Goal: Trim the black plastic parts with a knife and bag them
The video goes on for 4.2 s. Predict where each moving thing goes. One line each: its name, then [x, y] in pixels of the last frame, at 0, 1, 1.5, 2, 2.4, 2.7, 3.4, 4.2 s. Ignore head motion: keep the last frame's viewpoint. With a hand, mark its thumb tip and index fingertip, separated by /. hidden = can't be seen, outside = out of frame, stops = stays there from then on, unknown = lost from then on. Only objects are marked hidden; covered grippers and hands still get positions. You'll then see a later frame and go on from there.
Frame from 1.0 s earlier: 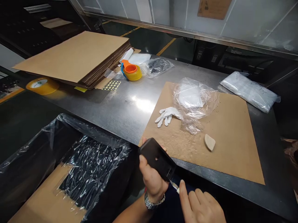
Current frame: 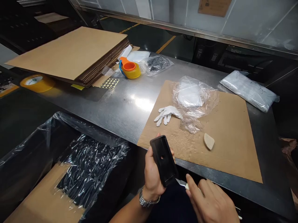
black plastic housing: [164, 160] [167, 161] [167, 161] [171, 161] [173, 161] [182, 168] [186, 177] [187, 189]
utility knife: [198, 192] [199, 192] [199, 192] [195, 188] [203, 179] [191, 187] [198, 178] [205, 166]
right hand: [190, 189]/[187, 176] [191, 188]/[188, 175] [194, 188]/[190, 182] [187, 183]/[189, 196] [194, 177]/[192, 182] [182, 186]/[185, 189] [184, 174]/[196, 186] [192, 166]/[190, 168]

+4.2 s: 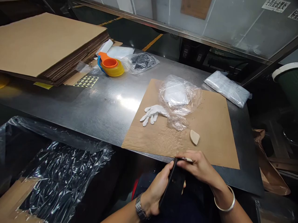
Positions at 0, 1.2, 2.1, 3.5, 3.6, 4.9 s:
black plastic housing: [173, 185] [171, 175] [183, 154] [172, 185] [172, 185] [171, 190]
utility knife: [189, 160] [187, 177] [208, 165] [200, 179] [200, 179] [199, 185]
left hand: [173, 160]/[183, 183] [169, 155]/[183, 159] [162, 145]/[178, 150] [171, 159]/[175, 170] [170, 158]/[175, 170] [170, 166]/[176, 173]
right hand: [177, 162]/[176, 164] [175, 177]/[177, 158] [194, 156]/[193, 155] [186, 170]/[192, 182] [186, 170]/[192, 182] [189, 188]/[185, 175]

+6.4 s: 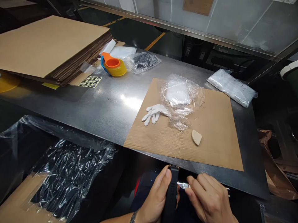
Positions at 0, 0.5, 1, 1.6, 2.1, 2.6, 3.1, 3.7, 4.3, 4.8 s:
black plastic housing: [171, 193] [172, 194] [173, 194] [173, 194] [173, 195] [175, 192] [172, 189] [171, 188] stops
utility knife: [202, 188] [203, 186] [204, 186] [204, 186] [203, 183] [190, 180] [188, 185] [183, 183] [183, 181] [184, 180]
left hand: [170, 168]/[175, 177] [171, 168]/[177, 179] [172, 169]/[178, 179] [172, 170]/[178, 179] [171, 169]/[181, 176] [175, 170]/[180, 169] [170, 166]/[175, 163] [165, 166]/[170, 160] stops
right hand: [189, 188]/[186, 183] [191, 185]/[188, 178] [191, 185]/[188, 179] [191, 185]/[189, 180] [192, 182]/[190, 174] [180, 181]/[183, 187] [177, 173]/[178, 174] [173, 171]/[173, 173] [174, 166]/[176, 173] [175, 166]/[175, 170]

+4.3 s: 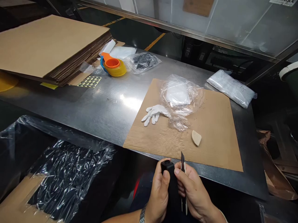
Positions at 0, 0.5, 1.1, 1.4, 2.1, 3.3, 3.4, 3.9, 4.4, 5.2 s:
black plastic housing: [171, 188] [171, 187] [166, 177] [159, 170] [177, 168] [183, 170] [182, 169] [174, 163] [172, 143] [174, 148]
utility knife: [183, 183] [185, 181] [197, 159] [215, 148] stops
small clear plastic bag: hidden hidden hidden hidden hidden hidden hidden hidden [184, 102] [186, 115]
left hand: [165, 169]/[170, 162] [166, 165]/[172, 161] [161, 156]/[165, 150] [156, 154]/[154, 146] [154, 177]/[170, 154] [175, 184]/[188, 172] [175, 182]/[188, 173] [176, 169]/[180, 167] [170, 145]/[170, 136] [178, 109]/[175, 102]
right hand: [174, 167]/[176, 174] [175, 167]/[174, 171] [189, 153]/[186, 156] [206, 141]/[206, 139] [196, 161]/[183, 155] [191, 153]/[177, 151] [190, 152]/[177, 151] [181, 147]/[174, 140] [184, 109]/[184, 109] [181, 106]/[178, 114]

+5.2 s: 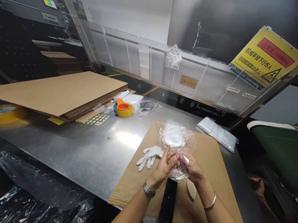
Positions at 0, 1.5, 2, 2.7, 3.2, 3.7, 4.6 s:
black plastic housing: [169, 199] [169, 199] [169, 199] [169, 199] [169, 202] [174, 217] [156, 196]
small clear plastic bag: [182, 162] [176, 181] [172, 195] [171, 193] [163, 175] [149, 177] [150, 193]
left hand: [175, 157]/[172, 148] [170, 185]/[174, 177] [162, 181]/[169, 182] [170, 190]/[168, 199] [151, 180]/[156, 175] [151, 189]/[154, 187] [159, 209]/[164, 205]
right hand: [178, 154]/[175, 160] [177, 190]/[174, 196] [188, 189]/[189, 179] [171, 200]/[176, 207] [172, 190]/[169, 190] [177, 218]/outside [166, 202]/[163, 191]

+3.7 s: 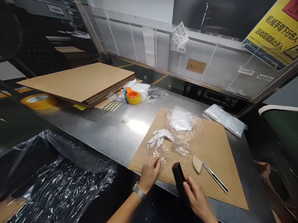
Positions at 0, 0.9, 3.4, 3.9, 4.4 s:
black plastic housing: [181, 184] [166, 168] hidden hidden hidden
small clear plastic bag: [159, 152] [160, 163] hidden hidden hidden
black plastic housing: hidden hidden outside outside [273, 146]
left hand: [161, 160]/[164, 159] [169, 174]/[172, 173] unknown
right hand: [183, 181]/[181, 187] [174, 171]/[172, 164] [182, 181]/[181, 172] outside [256, 159]/[257, 148]

